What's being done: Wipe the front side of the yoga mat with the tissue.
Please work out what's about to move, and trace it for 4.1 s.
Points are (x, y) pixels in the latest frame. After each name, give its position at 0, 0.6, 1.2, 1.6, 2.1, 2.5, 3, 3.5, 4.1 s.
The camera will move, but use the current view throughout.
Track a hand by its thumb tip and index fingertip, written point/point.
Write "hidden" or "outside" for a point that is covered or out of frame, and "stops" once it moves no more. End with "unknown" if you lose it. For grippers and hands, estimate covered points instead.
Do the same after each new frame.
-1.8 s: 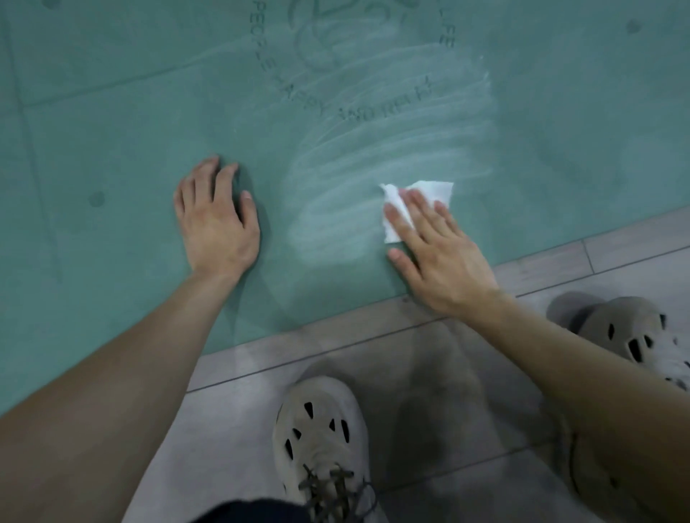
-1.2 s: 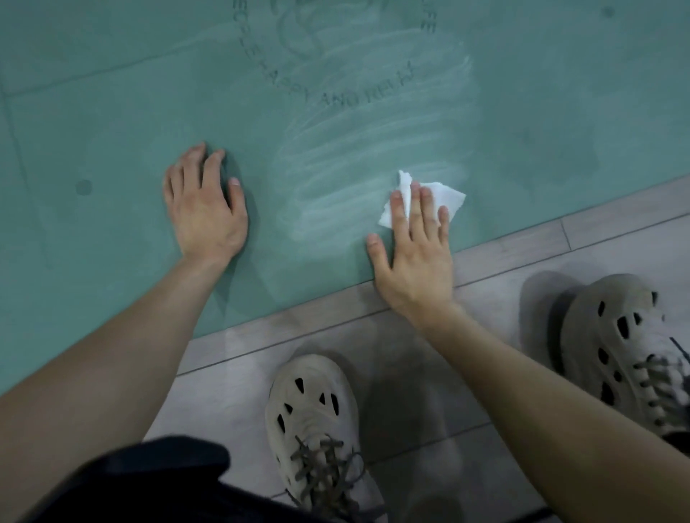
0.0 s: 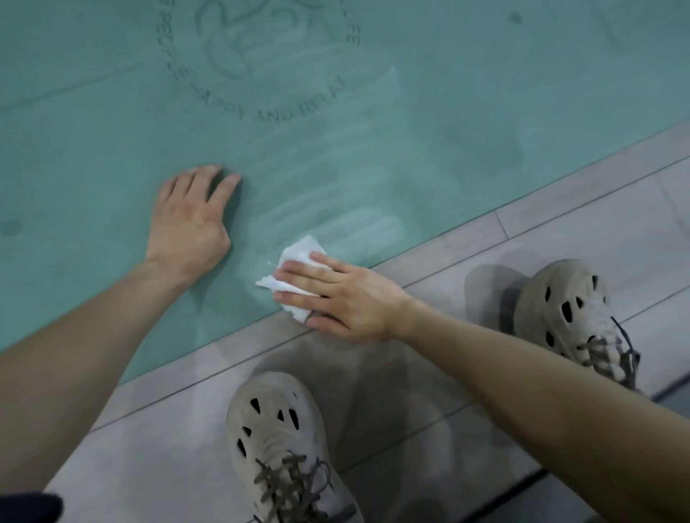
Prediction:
white tissue: (299, 276) (387, 174) (425, 74) (445, 26) outside (266, 43) (231, 35) (248, 25) outside
left hand: (211, 215)/(226, 173) (251, 176)/(251, 166) (339, 141)/(320, 86) (324, 138)/(292, 40) (321, 132)/(270, 38) (309, 123)/(210, 100) (274, 173)/(177, 109) (272, 177)/(172, 119) (265, 182)/(170, 124)
right hand: (306, 311)/(279, 281) (366, 209)/(362, 170) (421, 114)/(402, 82) (421, 62)/(421, 25) (399, 22)/outside (262, 77)/(242, 54) (223, 70)/(209, 40) (230, 54)/(223, 26) (403, 22)/outside

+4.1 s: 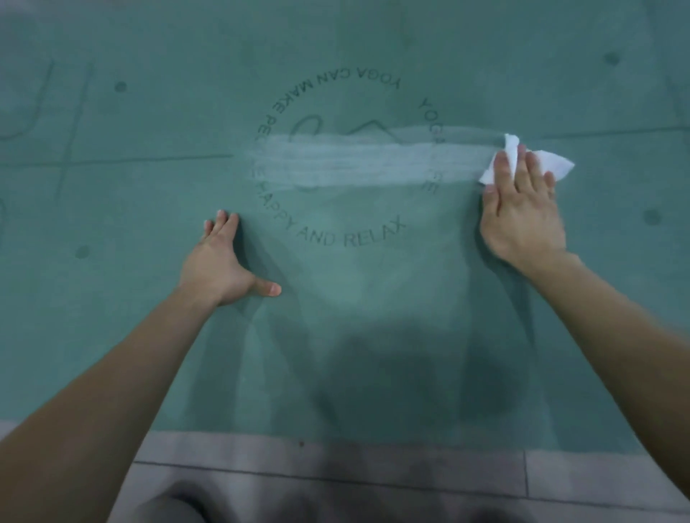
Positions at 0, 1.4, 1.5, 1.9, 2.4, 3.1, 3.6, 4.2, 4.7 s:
white tissue: (524, 166) (610, 192) (584, 195) (592, 225) (609, 210) (620, 146) (584, 158) (488, 218) (497, 245)
left hand: (283, 292)/(228, 212) (397, 327)/(387, 245) (396, 328)/(393, 243) (400, 329)/(395, 243) (439, 292)/(440, 188) (438, 287)/(458, 177) stops
right hand: (491, 186)/(507, 158) (560, 203)/(589, 180) (528, 203)/(558, 179) (550, 247)/(566, 210) (555, 232)/(580, 190) (565, 149)/(600, 127) (532, 175)/(559, 141) (455, 257)/(459, 213) (475, 280)/(474, 239)

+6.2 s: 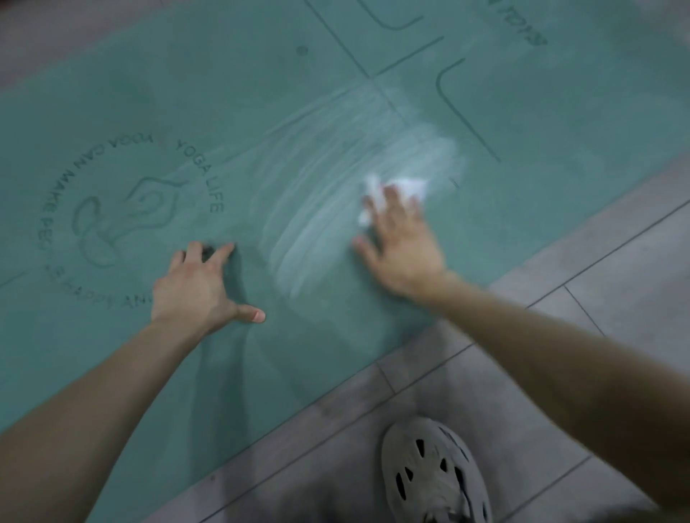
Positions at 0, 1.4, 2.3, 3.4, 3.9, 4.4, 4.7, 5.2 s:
white tissue: (391, 198) (335, 328) (435, 228) (363, 334) (367, 344) (315, 348) (316, 295) (291, 313)
left hand: (276, 320)/(235, 245) (278, 347)/(287, 266) (272, 346)/(289, 258) (277, 342)/(292, 260) (284, 338)/(297, 255) (243, 338)/(237, 279) (201, 353)/(187, 304) (194, 354)/(180, 309)
right hand: (356, 233)/(374, 190) (333, 374)/(319, 326) (397, 269)/(412, 220) (358, 392)/(348, 331) (363, 398)/(357, 336) (326, 400)/(302, 350) (292, 352)/(300, 290) (273, 374)/(274, 312)

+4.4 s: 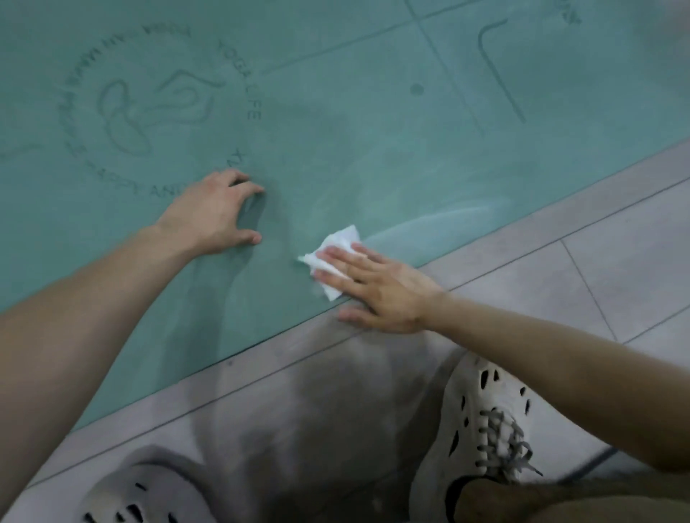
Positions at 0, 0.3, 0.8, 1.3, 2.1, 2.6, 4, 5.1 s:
white tissue: (334, 260) (341, 210) (316, 224) (335, 267) (191, 356) (384, 186) (504, 144) (468, 88)
left hand: (264, 244)/(262, 189) (221, 253)/(209, 206) (213, 253)/(202, 209) (202, 264)/(197, 221) (105, 311)/(141, 274) (193, 231)/(213, 221) (444, 148)/(447, 133) (441, 70)/(442, 64)
right hand: (340, 306)/(321, 260) (312, 260)/(324, 206) (292, 278)/(298, 222) (349, 320)/(317, 274) (225, 396)/(181, 371) (351, 228)/(363, 181) (523, 152)/(518, 135) (483, 110)/(481, 91)

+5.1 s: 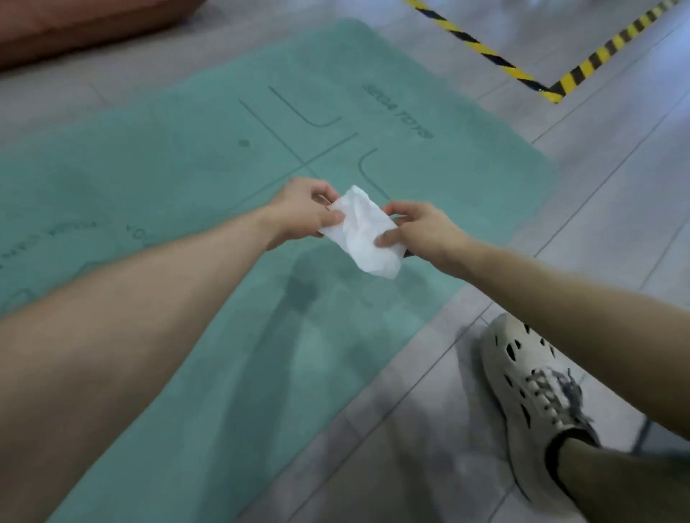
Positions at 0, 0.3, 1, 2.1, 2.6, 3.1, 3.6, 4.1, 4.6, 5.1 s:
white tissue: (363, 231) (396, 221) (382, 179) (383, 158) (368, 167) (343, 159) (322, 168) (352, 177) (395, 204) (402, 173)
left hand: (338, 222)/(338, 217) (367, 206)/(368, 201) (327, 191)/(294, 166) (341, 219)/(301, 164) (329, 225)/(307, 161) (329, 221)/(301, 154) (328, 221)/(295, 156) (329, 221)/(295, 156) (327, 222)/(289, 160) (331, 204)/(317, 165)
right hand: (381, 247)/(374, 231) (406, 214)/(411, 227) (369, 207)/(363, 178) (359, 173)/(371, 155) (349, 187)/(352, 166) (326, 178)/(327, 157) (314, 189)/(304, 170) (340, 203)/(335, 182) (384, 227)/(382, 203) (380, 191)/(389, 171)

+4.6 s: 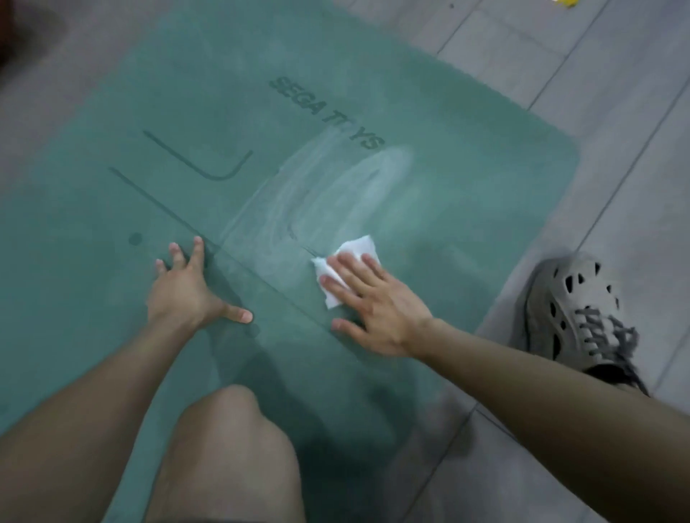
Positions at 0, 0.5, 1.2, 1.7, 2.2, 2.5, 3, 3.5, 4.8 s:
white tissue: (346, 270) (348, 217) (339, 187) (336, 183) (343, 171) (426, 47) (422, 74) (427, 110) (297, 217)
left hand: (260, 320)/(196, 233) (263, 285)/(236, 226) (313, 131)/(250, 93) (315, 133)/(252, 97) (314, 136)/(252, 100) (315, 136)/(254, 98) (317, 133)/(255, 95) (316, 130)/(255, 91) (288, 314)/(238, 228)
right hand: (333, 314)/(329, 267) (320, 260)/(331, 214) (306, 215)/(325, 177) (300, 201)/(323, 168) (303, 187)/(330, 155) (387, 50)/(422, 40) (383, 83)/(416, 66) (384, 117)/(419, 98) (273, 255)/(277, 218)

